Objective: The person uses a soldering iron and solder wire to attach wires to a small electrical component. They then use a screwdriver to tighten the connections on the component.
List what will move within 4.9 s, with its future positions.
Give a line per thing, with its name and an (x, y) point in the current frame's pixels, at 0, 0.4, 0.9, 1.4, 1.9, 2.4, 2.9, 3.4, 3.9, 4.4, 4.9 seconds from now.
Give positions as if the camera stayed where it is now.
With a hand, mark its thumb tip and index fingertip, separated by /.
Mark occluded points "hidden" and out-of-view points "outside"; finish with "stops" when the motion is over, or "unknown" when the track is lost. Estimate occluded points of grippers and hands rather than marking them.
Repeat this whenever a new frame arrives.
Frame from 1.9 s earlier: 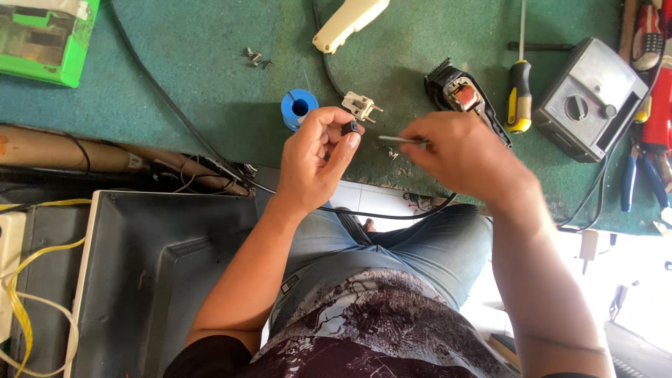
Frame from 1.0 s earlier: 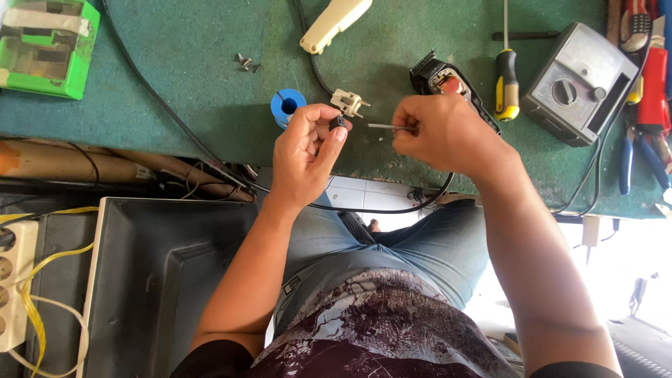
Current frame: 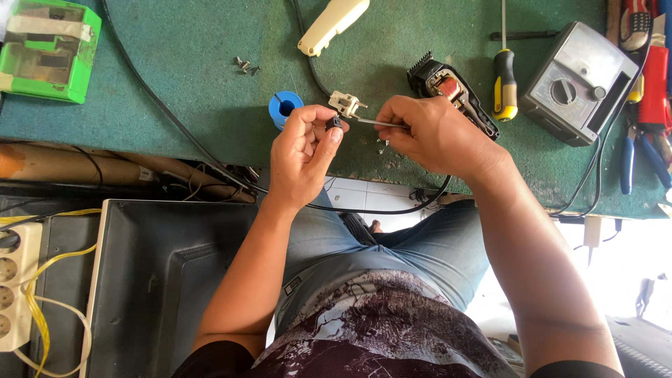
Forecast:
small black switch: (334, 123) (333, 122) (334, 122) (330, 121) (330, 128) (392, 151) (389, 149) (393, 136) (395, 139) (397, 144) (400, 143)
thin metal needle file: (397, 125) (393, 133) (399, 131) (386, 140) (408, 190) (428, 239) (459, 194) (459, 154) (465, 161) (460, 166) (459, 165)
left hand: (336, 132)/(331, 117) (336, 132)/(332, 116) (336, 132)/(331, 117) (333, 132)/(329, 116) (336, 135)/(329, 117) (388, 164)/(388, 139) (384, 155)/(383, 136) (391, 143)/(392, 121) (395, 147)/(394, 123) (398, 150)/(398, 129) (400, 152)/(402, 129)
right hand: (391, 134)/(386, 129) (392, 138)/(384, 134) (393, 138)/(385, 133) (383, 147)/(388, 146) (394, 225)/(401, 220) (419, 243)/(416, 239) (462, 205)/(447, 207) (469, 155)/(457, 149) (462, 161)/(467, 155) (438, 162)/(454, 162) (442, 161)/(453, 160)

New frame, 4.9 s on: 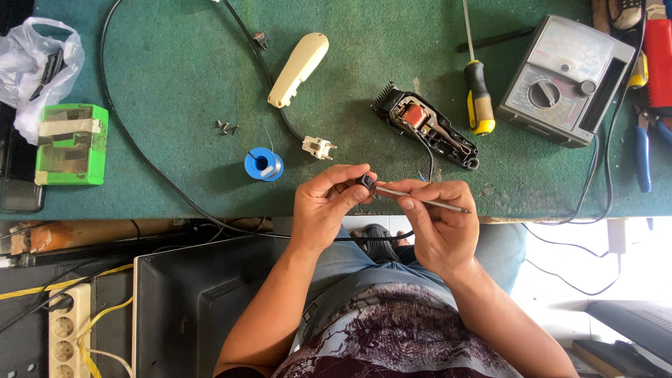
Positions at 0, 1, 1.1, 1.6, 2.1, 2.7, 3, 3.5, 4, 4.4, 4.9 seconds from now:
small black switch: (366, 182) (370, 181) (370, 181) (368, 183) (368, 190) (367, 185) (364, 191) (364, 200) (365, 194) (369, 192) (373, 197)
thin metal needle file: (421, 200) (424, 178) (423, 177) (420, 177) (426, 197) (411, 222) (423, 214) (419, 222) (462, 221) (429, 215) (421, 234)
left hand: (367, 190)/(366, 167) (376, 196)/(365, 170) (376, 197)/(365, 170) (375, 197)/(363, 170) (367, 198)/(361, 181) (368, 195)/(360, 176) (366, 198)/(361, 180) (367, 207)/(359, 193) (368, 200)/(366, 185) (369, 198)/(367, 185) (375, 204)/(372, 190)
right hand: (403, 198)/(414, 195) (415, 178)/(425, 172) (415, 177)/(425, 171) (411, 178)/(422, 172) (400, 199)/(418, 193) (385, 207)/(388, 215) (394, 209)/(413, 210) (379, 213)/(398, 220) (415, 213)/(435, 214) (392, 210)/(415, 209) (391, 210)/(395, 216)

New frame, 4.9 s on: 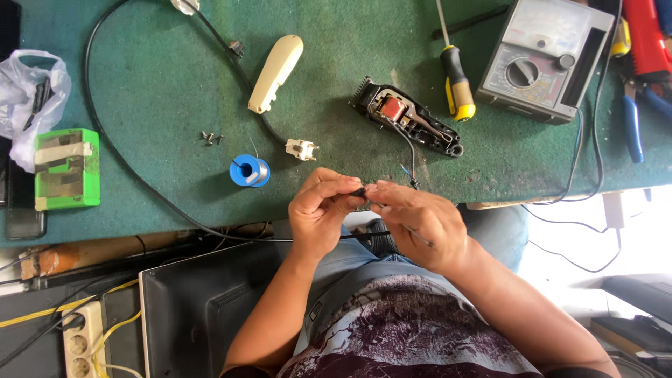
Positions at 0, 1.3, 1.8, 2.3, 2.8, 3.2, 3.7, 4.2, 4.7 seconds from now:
thin metal needle file: (407, 226) (407, 172) (415, 196) (412, 182) (414, 202) (412, 213) (411, 219) (408, 242) (426, 197)
left hand: (362, 199)/(357, 185) (356, 205)/(355, 192) (351, 195)/(347, 181) (355, 200)/(352, 187) (354, 193)/(346, 173) (358, 196)/(353, 177) (361, 198)/(354, 183) (363, 193)/(355, 181) (355, 190)/(349, 170)
right hand: (376, 204)/(380, 210) (381, 189)/(388, 178) (383, 197)/(401, 191) (380, 192)/(390, 185) (377, 202)/(391, 198) (375, 210)/(391, 210) (378, 203)/(388, 216) (377, 210)/(376, 216) (390, 196)/(405, 192)

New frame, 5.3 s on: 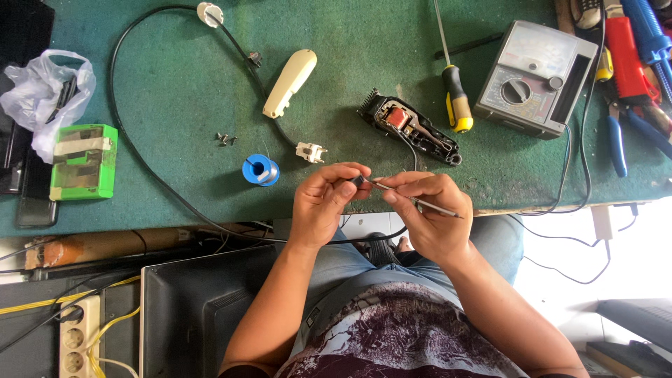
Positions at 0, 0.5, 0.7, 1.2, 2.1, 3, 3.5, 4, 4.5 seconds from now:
small black switch: (357, 181) (354, 179) (358, 180) (358, 189) (359, 196) (351, 197) (352, 203) (352, 194) (354, 189)
thin metal needle file: (415, 200) (410, 206) (408, 206) (406, 212) (410, 221) (414, 204) (408, 224) (408, 179) (408, 214)
left hand: (354, 187)/(355, 169) (353, 186)/(355, 162) (355, 188)/(355, 166) (355, 192)/(352, 179) (356, 198)/(356, 188) (348, 201)/(350, 190) (351, 205)/(351, 195) (349, 197)/(352, 186) (351, 193)/(352, 181)
right hand: (385, 196)/(403, 192) (377, 198)/(396, 201) (375, 196)/(392, 200) (373, 200)/(385, 205) (373, 206)/(387, 212) (370, 205)/(388, 204) (368, 208)/(384, 214) (374, 187)/(386, 189) (365, 194)/(382, 199)

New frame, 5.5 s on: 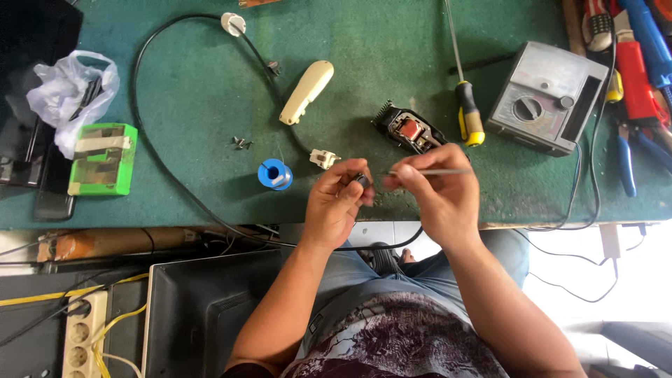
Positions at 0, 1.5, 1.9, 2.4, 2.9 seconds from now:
small black switch: (361, 182) (368, 174) (375, 185) (376, 186) (382, 192)
thin metal needle file: (430, 172) (437, 184) (436, 185) (434, 199) (438, 189)
left hand: (360, 187)/(364, 168) (368, 182)/(365, 164) (378, 193)/(374, 175) (378, 194)/(375, 177) (382, 201)/(380, 185)
right hand: (398, 173)/(408, 167) (459, 174)/(411, 161) (411, 191)/(416, 185) (397, 199)/(408, 194) (404, 194)/(410, 193)

